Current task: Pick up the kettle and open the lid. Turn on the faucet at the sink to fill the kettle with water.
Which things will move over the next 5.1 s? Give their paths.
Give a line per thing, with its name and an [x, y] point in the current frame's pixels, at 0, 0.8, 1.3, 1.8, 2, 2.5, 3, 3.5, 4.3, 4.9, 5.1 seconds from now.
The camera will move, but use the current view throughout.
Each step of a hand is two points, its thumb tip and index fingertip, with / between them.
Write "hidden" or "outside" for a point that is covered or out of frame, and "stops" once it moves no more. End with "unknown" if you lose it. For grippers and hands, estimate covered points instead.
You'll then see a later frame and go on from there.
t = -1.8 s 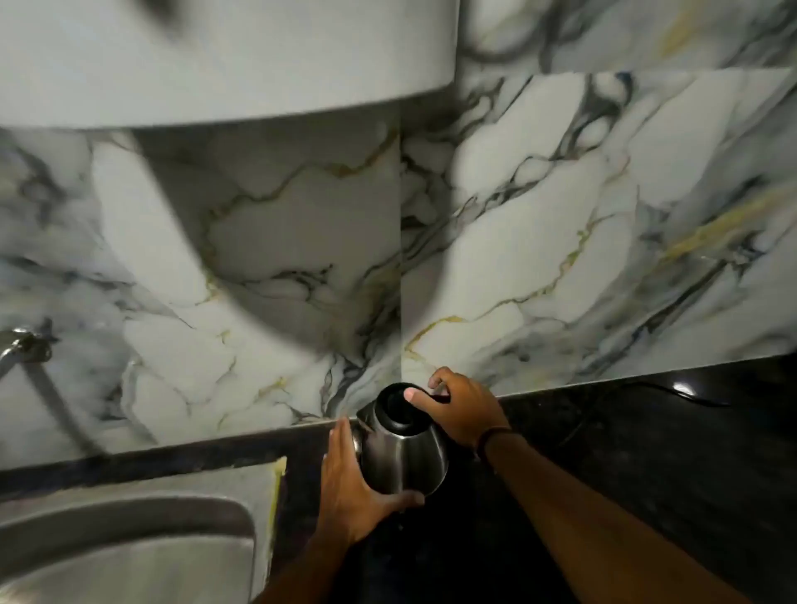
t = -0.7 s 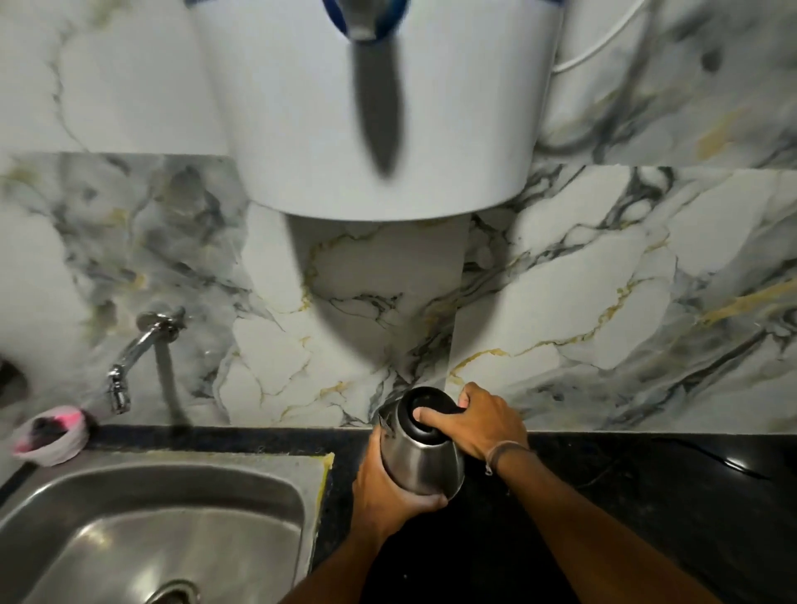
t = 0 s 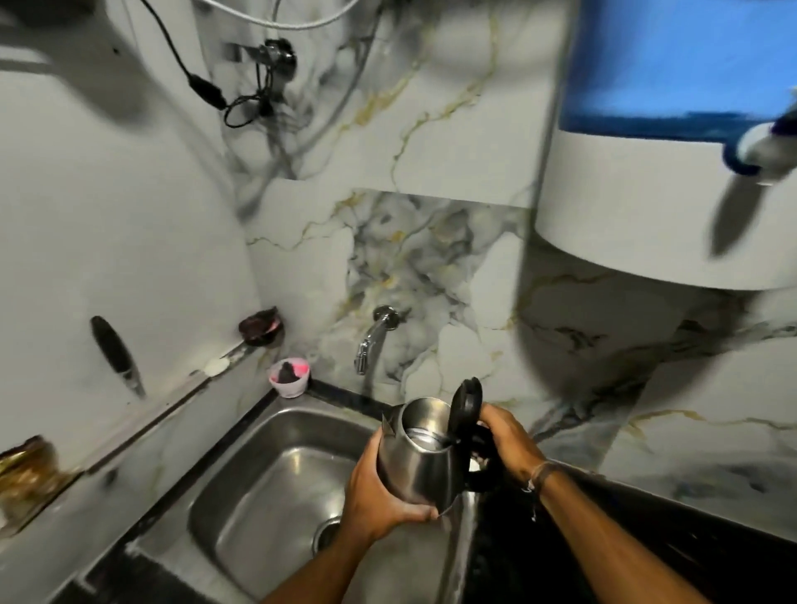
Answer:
steel electric kettle with black lid: [423, 458] [348, 441] [344, 424] stops
left hand: [439, 518]/[392, 422] [316, 386]/[313, 386] [362, 371]/[366, 362] [366, 371]/[367, 361] [361, 370]/[365, 360] [362, 371]/[361, 362] [357, 373]/[374, 361] [363, 370]/[360, 364] stops
right hand: [472, 406]/[463, 432] [394, 407]/[384, 425] [382, 386]/[384, 410] [376, 384]/[375, 404] stops

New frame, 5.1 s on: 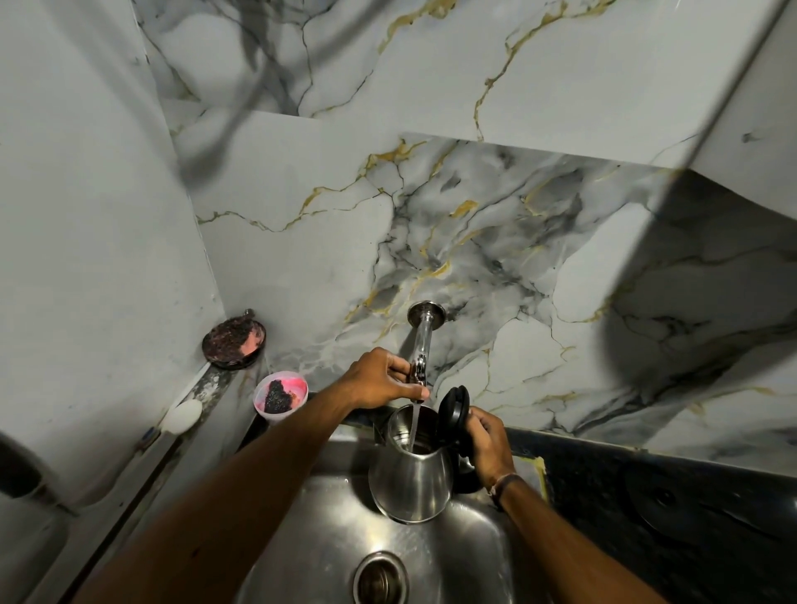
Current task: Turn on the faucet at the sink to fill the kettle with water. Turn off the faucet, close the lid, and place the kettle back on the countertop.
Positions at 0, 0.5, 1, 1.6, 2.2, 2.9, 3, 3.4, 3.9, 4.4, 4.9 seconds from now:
steel electric kettle with black lid: [411, 468] [411, 468] [413, 469] [413, 467] [412, 468] [414, 470] [414, 469] [414, 470] [418, 474] [462, 485] [563, 506]
left hand: [429, 396]/[419, 388] [428, 399]/[419, 388] [428, 398]/[418, 388] [429, 398]/[419, 389] [428, 398]/[418, 388] [434, 398]/[414, 392] [437, 395]/[408, 390] [437, 388]/[406, 385] [387, 483]/[369, 435] [471, 535]/[434, 456] [594, 566]/[522, 472]
right hand: [460, 412]/[451, 435] [460, 411]/[451, 433] [460, 417]/[454, 437] [462, 416]/[456, 437] [461, 417]/[455, 438] [460, 419]/[456, 436] [460, 418]/[456, 436] [461, 418]/[460, 438] [467, 422]/[467, 442] [512, 433]/[515, 456] [584, 462]/[618, 481]

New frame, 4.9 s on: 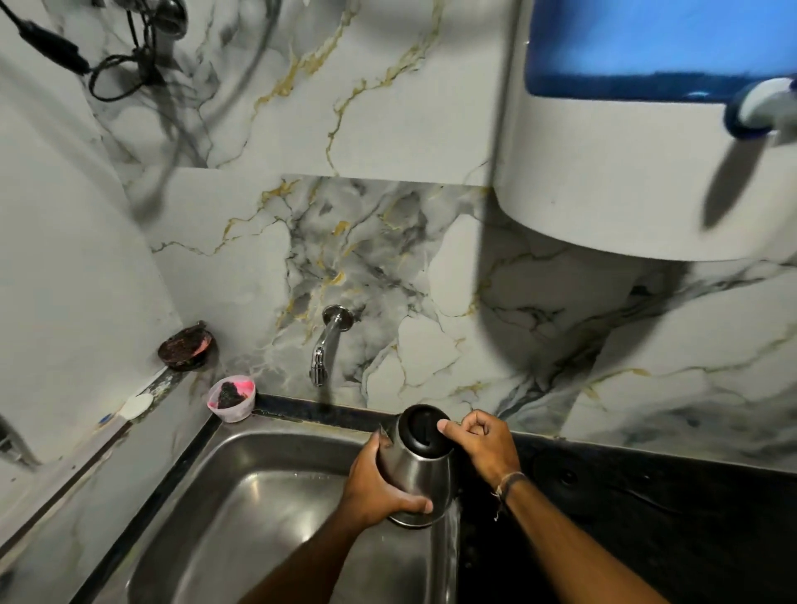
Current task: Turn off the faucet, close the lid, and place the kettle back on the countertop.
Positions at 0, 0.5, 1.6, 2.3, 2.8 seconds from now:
steel electric kettle with black lid: [418, 463] [529, 464] [591, 453] [598, 462] [597, 463]
left hand: [434, 509]/[397, 441] [551, 509]/[494, 435] [610, 492]/[564, 437] [613, 505]/[569, 439] [612, 507]/[567, 444]
right hand: [435, 425]/[465, 441] [549, 424]/[574, 437] [605, 422]/[631, 434] [615, 433]/[637, 444] [614, 434]/[637, 444]

